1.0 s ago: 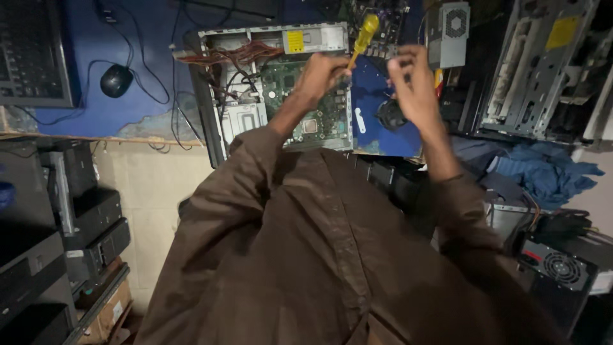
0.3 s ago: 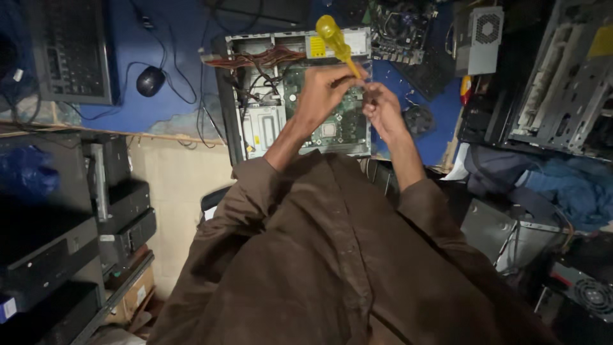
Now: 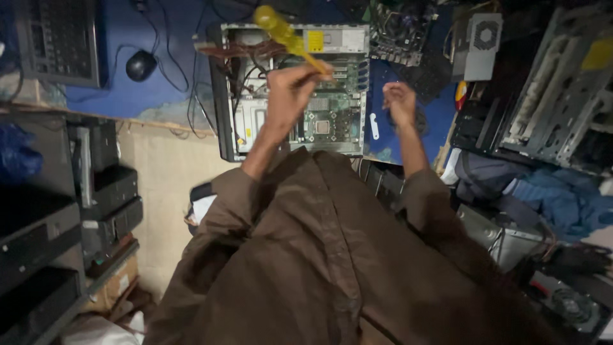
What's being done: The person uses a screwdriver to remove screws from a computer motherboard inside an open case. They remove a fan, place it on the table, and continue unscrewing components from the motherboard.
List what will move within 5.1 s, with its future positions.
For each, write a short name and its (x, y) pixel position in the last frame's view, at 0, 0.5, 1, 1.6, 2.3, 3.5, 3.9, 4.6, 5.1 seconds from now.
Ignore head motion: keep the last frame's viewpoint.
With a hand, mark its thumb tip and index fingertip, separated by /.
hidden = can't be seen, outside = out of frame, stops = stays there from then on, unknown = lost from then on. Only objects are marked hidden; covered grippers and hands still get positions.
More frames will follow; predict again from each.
yellow-handled screwdriver: (292, 42) (134, 145) (252, 122) (328, 93) (324, 93) (301, 95) (289, 95) (288, 87) (295, 84)
left hand: (321, 74)/(331, 64) (194, 134)/(190, 127) (257, 141)/(263, 126) (292, 99)/(300, 94) (291, 96)/(298, 90) (289, 96)/(300, 91) (290, 98)/(297, 90) (291, 94)/(289, 83) (297, 97)/(293, 85)
right hand: (384, 86)/(385, 85) (392, 79)/(385, 75) (308, 123)/(306, 89) (307, 88)/(307, 97) (304, 87)/(303, 95) (279, 106)/(291, 92) (287, 97)/(295, 84) (279, 93)/(280, 76) (295, 90)/(290, 70)

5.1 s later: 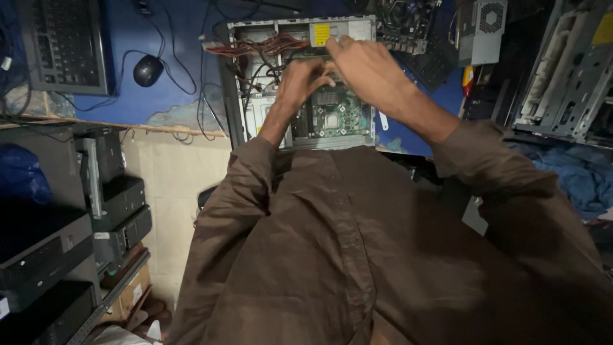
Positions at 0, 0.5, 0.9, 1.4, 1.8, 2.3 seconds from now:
right hand: (341, 68)/(336, 47) (328, 70)/(342, 56) (328, 75)/(330, 47) (335, 73)/(337, 64) (337, 71)/(335, 58) (331, 81)/(337, 36)

